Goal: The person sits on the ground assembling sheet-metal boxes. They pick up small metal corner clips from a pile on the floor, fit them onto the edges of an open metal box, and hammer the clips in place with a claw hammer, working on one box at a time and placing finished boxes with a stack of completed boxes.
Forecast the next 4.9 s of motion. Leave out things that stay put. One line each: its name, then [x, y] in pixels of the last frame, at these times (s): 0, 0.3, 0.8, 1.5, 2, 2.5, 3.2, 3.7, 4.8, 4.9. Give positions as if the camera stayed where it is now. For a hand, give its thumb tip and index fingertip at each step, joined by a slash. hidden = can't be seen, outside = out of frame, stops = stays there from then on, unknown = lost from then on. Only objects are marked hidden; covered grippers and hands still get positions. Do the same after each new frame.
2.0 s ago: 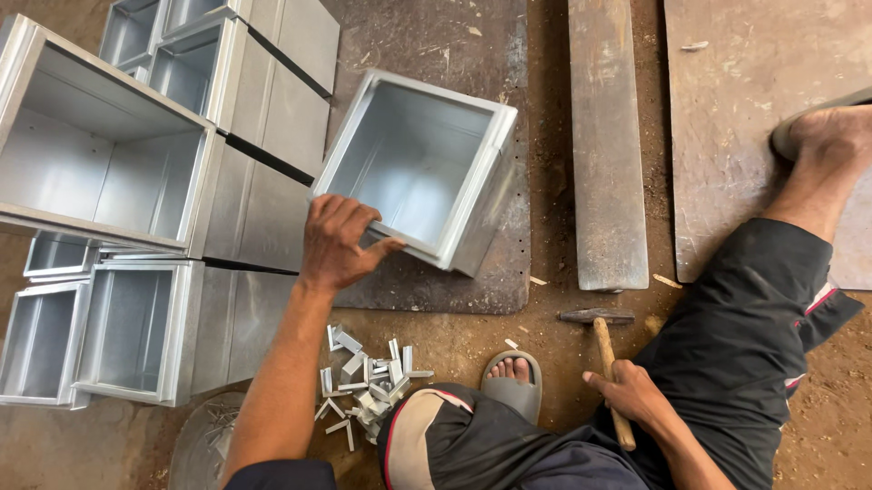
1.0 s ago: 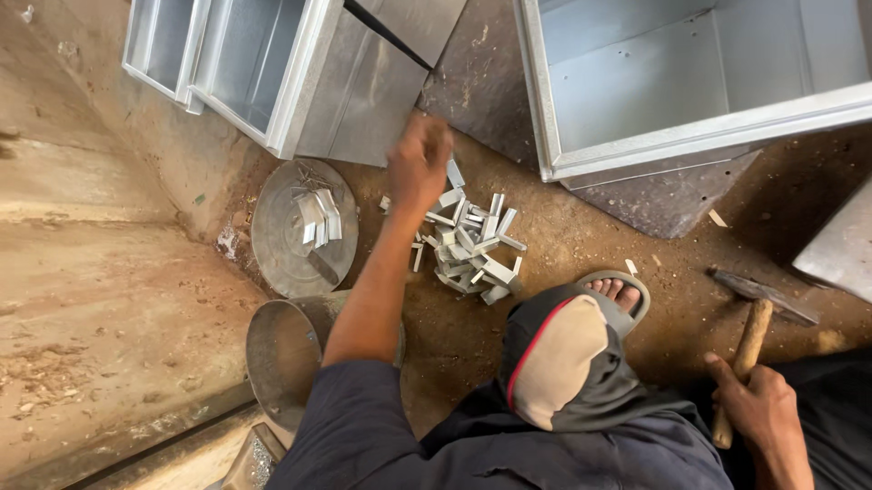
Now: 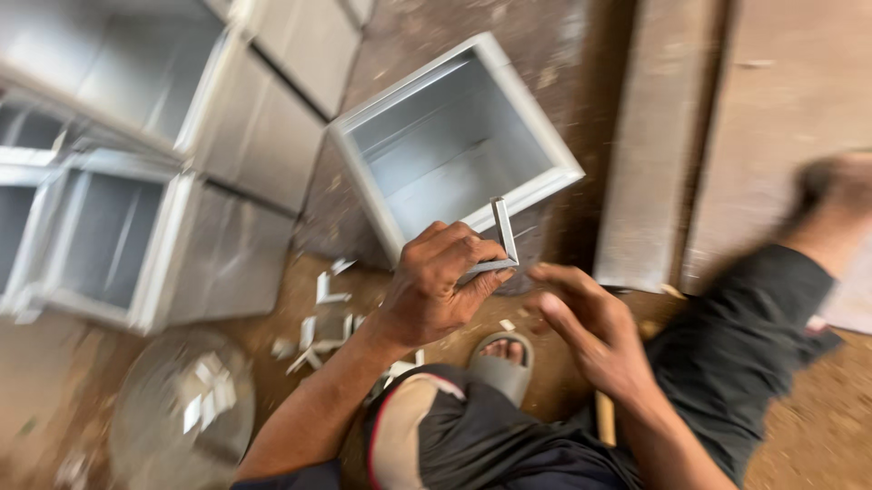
open sheet-metal box: [456, 152] [456, 152] [456, 153] [453, 154] [459, 152] [456, 157] [452, 155] [446, 158] [484, 196] [486, 201]
wooden-handled hammer: [605, 408] [605, 408] [605, 408] [601, 345] [632, 258] [614, 266] [598, 246] [584, 248] [593, 373] [593, 373]
L-shaped metal corner clip: [505, 250] [602, 253] [559, 206] [568, 190] [575, 191] [571, 195] [564, 182] [565, 180] hidden hidden
left hand: [503, 274]/[495, 258] [585, 292]/[593, 249] [544, 229]/[597, 175] [548, 215]/[581, 177] [550, 216]/[585, 178] [546, 218]/[595, 159] [544, 209]/[594, 147] [545, 202]/[595, 141] [593, 241]/[656, 198] [596, 244]/[662, 203]
right hand: [552, 303]/[540, 279] [607, 257]/[599, 241] [571, 201]/[573, 190] [583, 358]/[599, 370] [599, 284]/[589, 312] [599, 263]/[564, 289] [588, 245]/[558, 277] [587, 242]/[557, 275] [616, 223]/[625, 230] [619, 226]/[634, 240]

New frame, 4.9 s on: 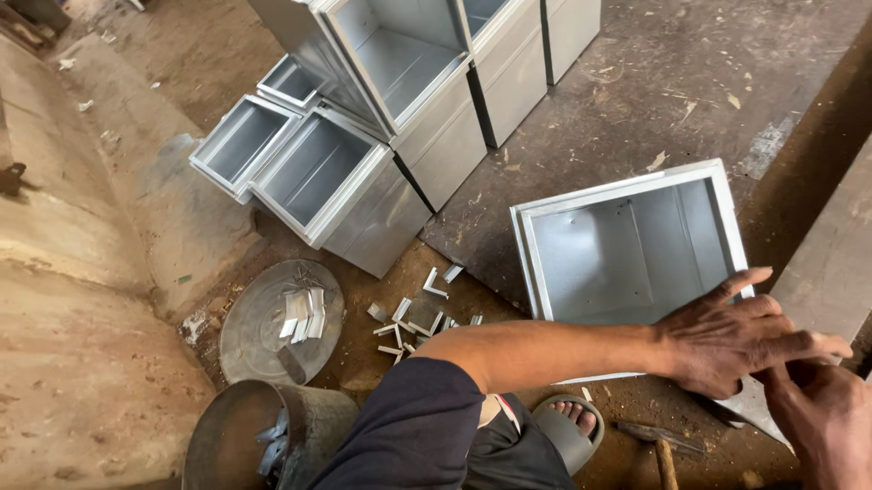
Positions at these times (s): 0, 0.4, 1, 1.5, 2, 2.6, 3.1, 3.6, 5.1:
open sheet-metal box: [629, 269] [635, 291] [635, 333] [761, 250] [791, 284] [795, 293] [776, 297] hidden [768, 292]
wooden-handled hammer: [665, 463] [665, 463] [665, 463] [665, 463] [665, 463] [761, 487] [813, 442] stops
left hand: [734, 360]/[840, 347] [780, 305]/outside [702, 295]/[741, 269] [850, 338]/outside outside outside outside unknown
right hand: [766, 355]/[779, 378] [754, 371]/[772, 378] [722, 431]/[728, 428] [799, 405]/[811, 393] [799, 439]/[836, 436] outside [807, 470]/outside [803, 466]/outside [797, 469]/outside

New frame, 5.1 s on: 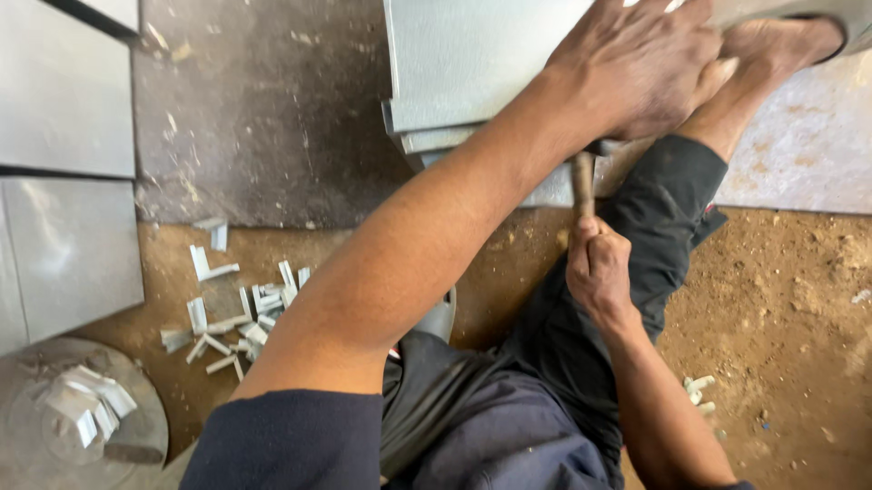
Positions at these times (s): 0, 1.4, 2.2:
open sheet-metal box: [497, 68] hidden outside
wooden-handled hammer: [583, 201] [573, 228] [566, 319]
right hand: [580, 218]/[575, 246] [572, 244]/[563, 276] [612, 132]/[609, 134]

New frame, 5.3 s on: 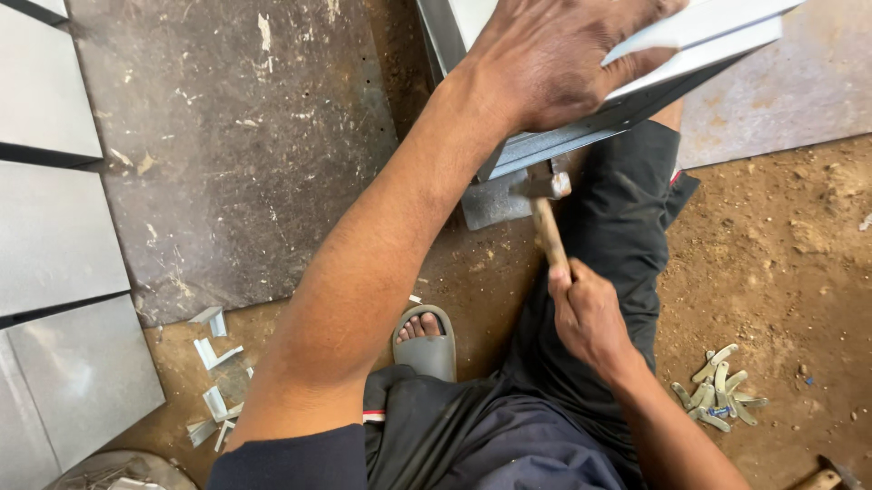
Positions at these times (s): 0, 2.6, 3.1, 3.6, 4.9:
open sheet-metal box: [599, 75] [594, 76] hidden hidden [191, 136]
wooden-handled hammer: [552, 238] [544, 203] [544, 208] [566, 233] [502, 288]
left hand: [661, 76]/[669, 2] [667, 29]/[635, 27] unknown
right hand: [555, 268]/[558, 291] [548, 219]/[545, 244] [548, 225]/[553, 248] [563, 253]/[556, 291] [485, 297]/[512, 309]

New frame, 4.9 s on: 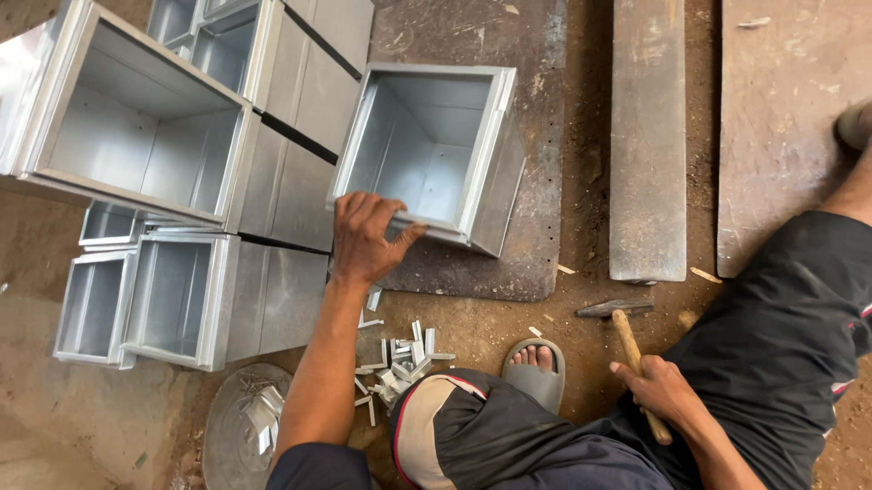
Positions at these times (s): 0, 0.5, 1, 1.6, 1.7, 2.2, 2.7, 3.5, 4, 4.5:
open sheet-metal box: [429, 157] [444, 212] [444, 212] [444, 212] [444, 212] [432, 183] [447, 195] [446, 202] [444, 187] [445, 185]
wooden-handled hammer: [635, 361] [647, 363] [646, 369] [632, 388] [632, 388] [632, 388] [632, 388] [632, 388] [628, 360] [618, 265]
L-shaped metal corner clip: [367, 323] [365, 324] [363, 325] [530, 308] [548, 286] [556, 242] [551, 248] [554, 254] [547, 214] [553, 187]
left hand: [432, 230]/[407, 213] [379, 260]/[364, 248] [369, 342]/[363, 323] [519, 319]/[515, 326] [536, 304]/[540, 306] [496, 239]/[486, 218] [530, 279]/[574, 211] [536, 269]/[583, 201] [538, 233]/[567, 157] [545, 213]/[575, 133]
right hand: [613, 365]/[640, 390] [632, 381]/[660, 406] [632, 391]/[668, 408] [550, 329]/[545, 303] [553, 307]/[547, 282] [569, 243]/[571, 228] [557, 247]/[563, 230] [567, 259]/[564, 235] [614, 363]/[639, 373] [599, 291]/[592, 320]

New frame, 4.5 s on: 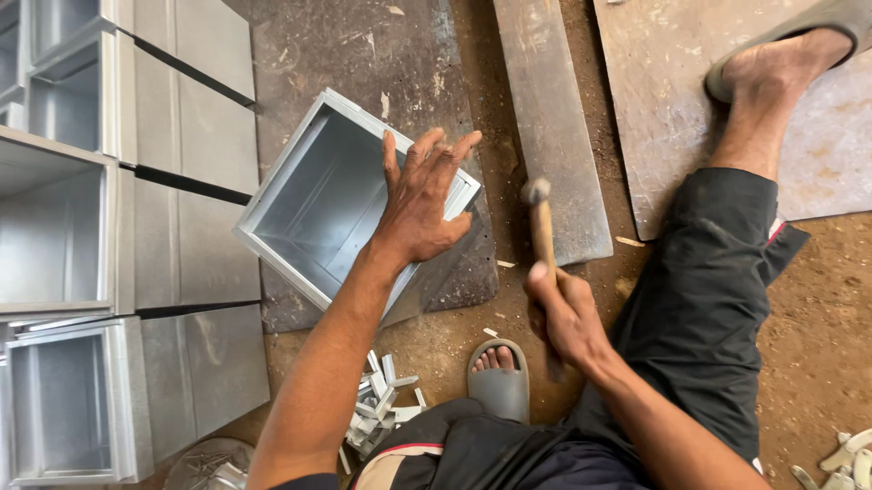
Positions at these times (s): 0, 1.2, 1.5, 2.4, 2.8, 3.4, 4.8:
open sheet-metal box: [357, 207] [356, 215] [359, 214] [354, 208] [397, 234] [421, 256] [510, 145]
wooden-handled hammer: [545, 259] [499, 252] [523, 234] [562, 332] [588, 352] stops
L-shaped metal corner clip: [466, 191] [462, 186] [464, 184] [462, 173] hidden hidden hidden
left hand: [465, 216]/[475, 132] [465, 209]/[469, 122] [466, 208]/[471, 121] [464, 199]/[465, 116] [530, 238]/[551, 157] [447, 190]/[462, 106] [688, 120]/[660, 102]
right hand: [534, 283]/[535, 311] [508, 246]/[498, 280] [522, 236]/[511, 273] [562, 350]/[580, 361] [544, 224]/[555, 215] [542, 260]/[566, 255] [601, 254]/[624, 231]

